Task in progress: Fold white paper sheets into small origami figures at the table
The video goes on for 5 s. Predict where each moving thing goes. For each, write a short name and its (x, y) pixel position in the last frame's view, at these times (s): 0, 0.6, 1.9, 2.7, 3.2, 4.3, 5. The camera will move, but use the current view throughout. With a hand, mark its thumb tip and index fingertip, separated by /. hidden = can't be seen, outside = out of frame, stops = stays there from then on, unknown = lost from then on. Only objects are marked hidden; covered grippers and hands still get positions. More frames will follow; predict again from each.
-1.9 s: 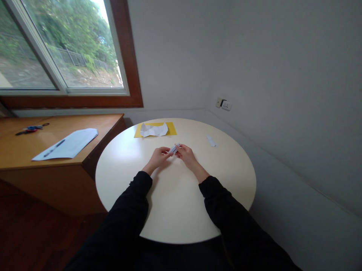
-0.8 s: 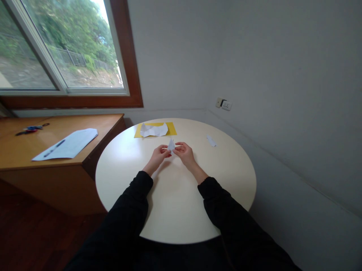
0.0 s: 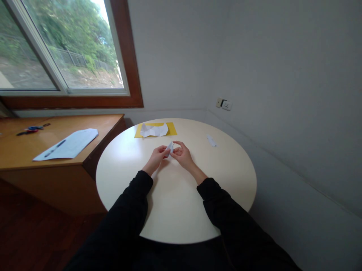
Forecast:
right hand: (170, 154)/(173, 143) (174, 149)/(174, 148) (173, 150)/(172, 150) (172, 150)/(173, 152) (172, 151)/(172, 153) (168, 155)/(168, 152) (173, 153)/(176, 153)

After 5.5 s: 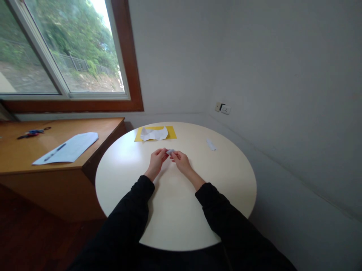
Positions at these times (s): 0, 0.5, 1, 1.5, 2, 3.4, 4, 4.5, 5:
left hand: (167, 149)/(167, 151) (172, 152)/(170, 150) (173, 153)/(170, 151) (172, 155)/(169, 152) (171, 156)/(167, 151) (174, 159)/(173, 157) (168, 159)/(172, 155) (166, 153)/(166, 151) (163, 150)/(161, 149)

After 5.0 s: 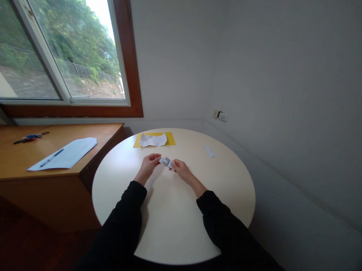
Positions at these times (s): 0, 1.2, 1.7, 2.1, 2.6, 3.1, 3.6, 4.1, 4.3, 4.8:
left hand: (162, 157)/(160, 156) (164, 155)/(167, 156) (167, 156)/(173, 160) (164, 156)/(172, 160) (164, 159)/(171, 161) (163, 161)/(169, 161) (163, 161)/(168, 160) (163, 162)/(167, 158) (163, 162)/(167, 158) (160, 156)/(165, 154)
right hand: (171, 163)/(171, 167) (170, 162)/(171, 165) (166, 164)/(168, 172) (165, 167)/(168, 174) (164, 171)/(167, 175) stops

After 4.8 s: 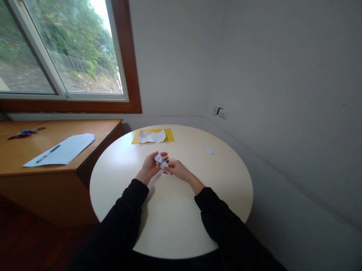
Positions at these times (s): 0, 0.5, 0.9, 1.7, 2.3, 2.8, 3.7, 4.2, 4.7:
small white origami figure: (161, 161) (162, 160) (162, 159) (158, 159) (180, 144) (202, 145) (206, 148) stops
left hand: (159, 153)/(164, 151) (160, 152)/(165, 152) (160, 152)/(165, 151) (154, 149)/(160, 150) (154, 149)/(160, 150) (155, 149)/(161, 150) (153, 151)/(159, 151) (152, 152)/(158, 151) (150, 153)/(154, 152)
right hand: (162, 167)/(165, 173) (162, 167)/(164, 172) (163, 167)/(164, 171) (165, 166)/(165, 170) (181, 153)/(181, 156) (199, 151)/(200, 152) (203, 152)/(204, 153) (199, 153)/(201, 154) (188, 157)/(188, 157)

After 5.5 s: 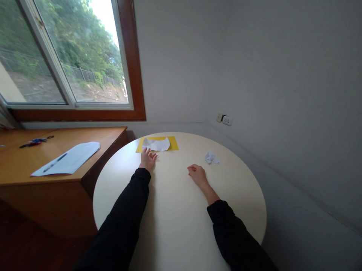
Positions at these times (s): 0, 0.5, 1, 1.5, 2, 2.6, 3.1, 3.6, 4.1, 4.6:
creased white paper sheet: (156, 145) (157, 144) (159, 145) (174, 158) (176, 166) stops
left hand: (147, 148)/(151, 148) (148, 144)/(152, 147) (147, 145)/(149, 146) (151, 151)/(156, 151) (157, 155)/(161, 157) (167, 166)/(168, 163) (167, 166)/(165, 168) (168, 170)/(168, 169) (168, 169)/(168, 169) (166, 169)/(168, 166)
right hand: (189, 169)/(187, 170) (190, 169)/(187, 170) (191, 168)/(188, 167) (193, 161)/(192, 160) (191, 161)/(187, 161) (185, 167)/(184, 167) (185, 167)/(185, 167) stops

